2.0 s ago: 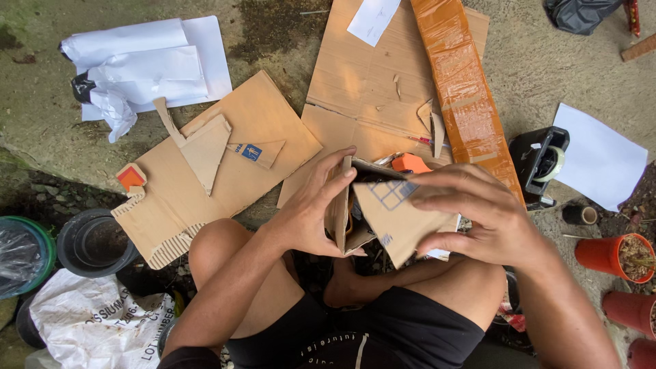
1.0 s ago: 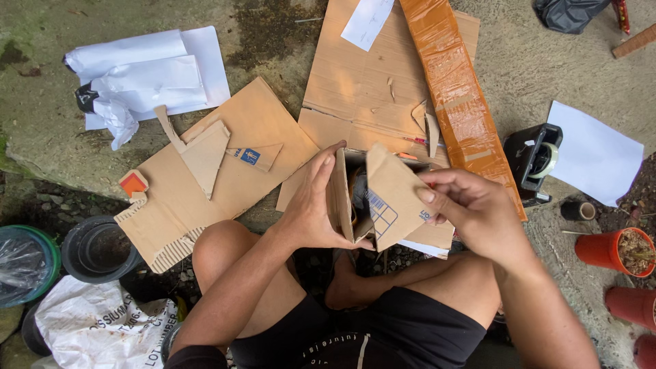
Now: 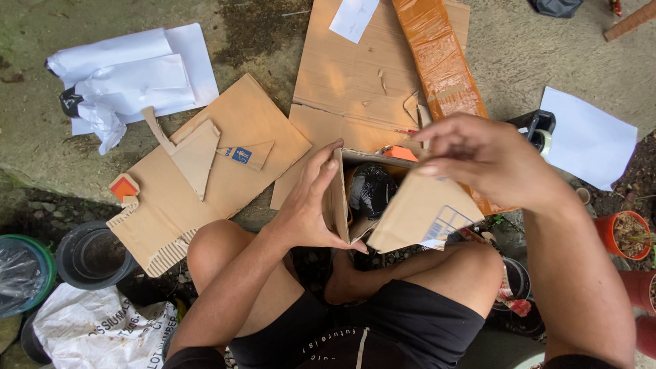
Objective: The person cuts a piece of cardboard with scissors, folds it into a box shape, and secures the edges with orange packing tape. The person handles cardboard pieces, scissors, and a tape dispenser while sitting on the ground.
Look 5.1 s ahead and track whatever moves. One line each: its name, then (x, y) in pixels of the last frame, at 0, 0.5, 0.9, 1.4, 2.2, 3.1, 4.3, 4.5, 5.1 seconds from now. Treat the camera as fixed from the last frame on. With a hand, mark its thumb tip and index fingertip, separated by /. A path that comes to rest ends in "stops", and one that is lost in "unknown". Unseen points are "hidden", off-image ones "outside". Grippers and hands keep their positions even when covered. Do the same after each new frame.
triangular cardboard box: (364, 197) (362, 195) (359, 194) (361, 197) (357, 197) (354, 203) (347, 210) (341, 208) (308, 189)
cardboard lid piece with blue grid print: (422, 210) (374, 195) (372, 189) (383, 188) (365, 193) (355, 195) (340, 200) (336, 200) (300, 172)
left hand: (364, 253)/(335, 162) (363, 253)/(361, 185) (364, 249)/(359, 181) (363, 254)/(341, 163) (364, 247)/(357, 182) (359, 251)/(345, 186) (343, 253)/(327, 190) (345, 254)/(327, 188) (303, 224)/(281, 155)
right hand: (431, 167)/(421, 146) (355, 161)/(351, 142) (365, 263)/(367, 160) (374, 246)/(367, 145) (360, 254)/(349, 156) (354, 241)/(363, 175) (358, 240)/(388, 156) (338, 245)/(355, 175) (323, 212)/(331, 147)

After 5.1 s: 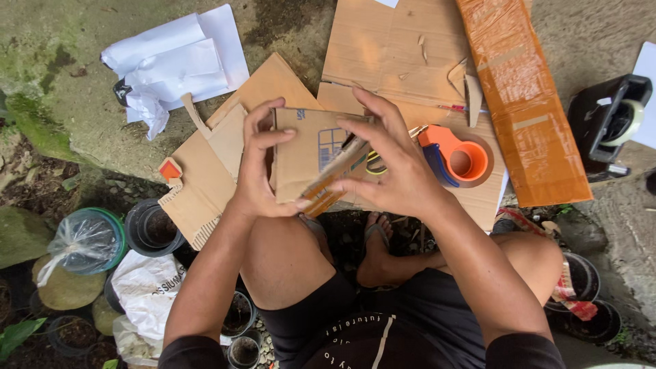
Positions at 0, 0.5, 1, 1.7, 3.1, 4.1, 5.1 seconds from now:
triangular cardboard box: (318, 166) (319, 159) (324, 164) (319, 182) (327, 176) (331, 158) (324, 147)
cardboard lid piece with blue grid print: (310, 149) (312, 142) (317, 156) (317, 176) (319, 167) (324, 148) (326, 138)
left hand: (315, 202)/(292, 130) (297, 194)/(295, 128) (302, 212)/(300, 143) (315, 232)/(302, 161) (314, 218)/(300, 147) (336, 207)/(310, 126) (337, 178)/(315, 102)
right hand: (334, 191)/(340, 122) (335, 174)/(345, 119) (343, 191)/(367, 116) (334, 235)/(334, 179) (306, 213)/(373, 154) (353, 210)/(385, 158) (566, 171)/(564, 170)

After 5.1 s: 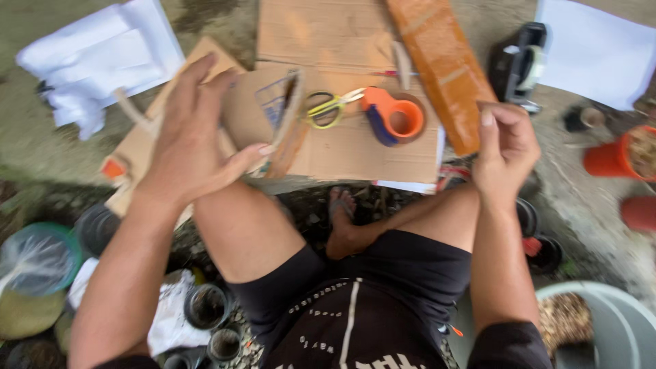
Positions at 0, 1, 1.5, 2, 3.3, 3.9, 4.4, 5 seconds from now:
triangular cardboard box: (269, 123) (269, 123) (269, 123) (269, 123) (269, 123) (269, 123) (257, 107) (256, 111)
cardboard lid piece with blue grid print: (258, 106) (258, 106) (258, 106) (258, 106) (258, 106) (258, 106) (247, 89) (244, 93)
small cardboard triangle with blue logo: (201, 121) (201, 121) (201, 121) (155, 118) (324, 182) (349, 88) (309, 69) (314, 46)
cardboard scrap with long narrow tail: (149, 123) (136, 114) (125, 114) stops
left hand: (271, 147)/(232, 73) (159, 144)/(147, 135) (198, 124)/(185, 94) (175, 139)/(146, 110) (301, 204)/(310, 178) (285, 133)/(235, 46) (270, 126)/(243, 55) (268, 128)/(243, 57)
right hand: (491, 112)/(490, 111) (349, 170)/(350, 164) (340, 177)/(341, 171) (344, 191)/(344, 182) (357, 187)/(351, 164) (364, 80)/(368, 68) (323, 62)/(334, 50) (323, 97)/(328, 84)

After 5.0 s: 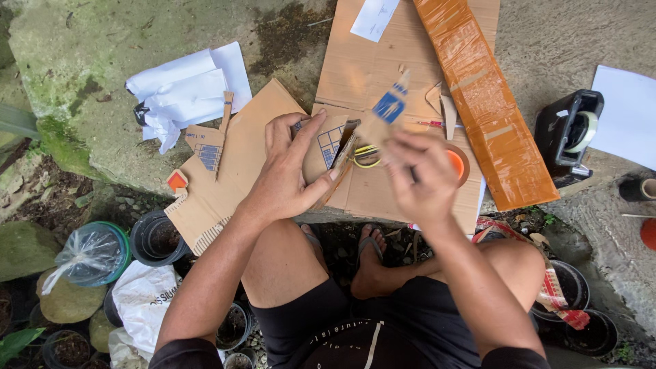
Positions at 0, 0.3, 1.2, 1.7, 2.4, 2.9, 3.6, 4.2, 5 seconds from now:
small cardboard triangle with blue logo: (383, 113) (367, 135) (360, 144) (342, 137) (344, 143) (345, 149) (346, 150) (351, 153) (347, 156)
left hand: (332, 174)/(322, 116) (332, 174)/(320, 115) (329, 175)/(316, 115) (329, 175)/(314, 117) (328, 178)/(316, 119) (329, 181)/(322, 121) (329, 188)/(324, 129) (327, 199)/(333, 137) (326, 197)/(334, 135)
right hand: (384, 155)/(392, 144) (359, 174)/(365, 158) (391, 121)/(402, 102) (353, 126)/(365, 103) (361, 124)/(362, 108) (352, 130)/(356, 113) (361, 129)/(348, 123) (360, 138)/(351, 128) (360, 137)/(363, 135)

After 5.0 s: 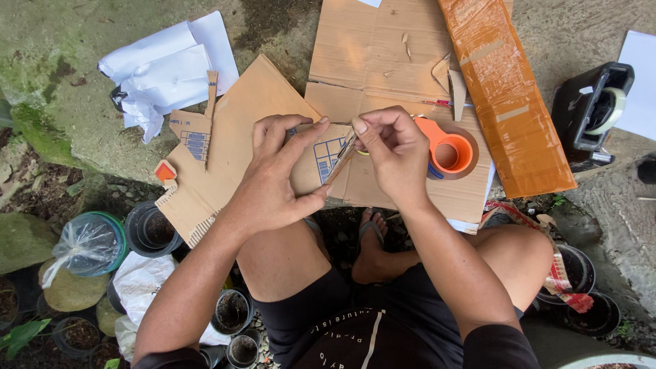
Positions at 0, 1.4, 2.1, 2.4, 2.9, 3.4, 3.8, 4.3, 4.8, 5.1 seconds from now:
triangular cardboard box: (319, 164) (319, 164) (320, 163) (315, 169) (306, 167) stops
cardboard lid piece with blue grid print: (317, 157) (316, 156) (320, 157) (313, 164) (305, 161) (303, 157) stops
left hand: (322, 195)/(327, 126) (327, 193)/(331, 129) (330, 206)/(320, 121) (328, 235)/(291, 125) (329, 210)/(279, 132) (319, 190)/(273, 127) (330, 203)/(283, 134) (318, 201)/(294, 141) (320, 198)/(293, 143) (322, 204)/(295, 140)
right hand: (359, 124)/(362, 121) (356, 126)/(362, 121) (333, 167)/(340, 135) (336, 165)/(339, 138) (327, 164)/(325, 131) (322, 153)/(317, 124) stops

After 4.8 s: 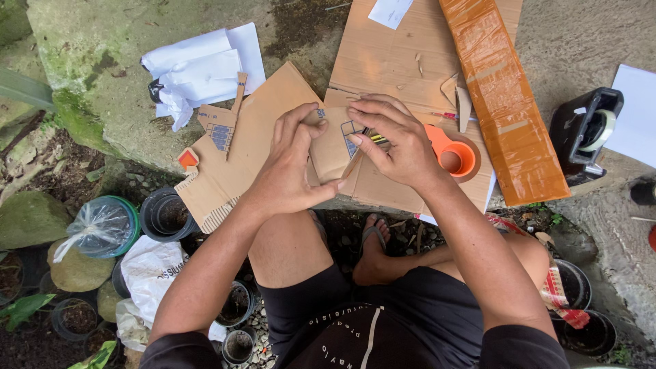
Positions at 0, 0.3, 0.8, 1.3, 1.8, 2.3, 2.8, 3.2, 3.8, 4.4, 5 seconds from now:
left hand: (338, 182)/(322, 129) (341, 186)/(323, 127) (334, 172)/(322, 124) (341, 204)/(292, 102) (342, 188)/(313, 111) (336, 186)/(312, 115) (332, 185)/(314, 112) (334, 186)/(314, 111) (334, 191)/(313, 113) (333, 194)/(314, 115) (335, 195)/(312, 119)
right hand: (350, 138)/(349, 113) (351, 138)/(349, 113) (352, 138)/(350, 113) (351, 134)/(346, 111) (351, 134)/(347, 109) (364, 129)/(358, 99) (429, 269)/(415, 254) (429, 251)/(423, 244) (369, 117)/(374, 107) (373, 119)/(381, 118) (383, 115)/(388, 113)

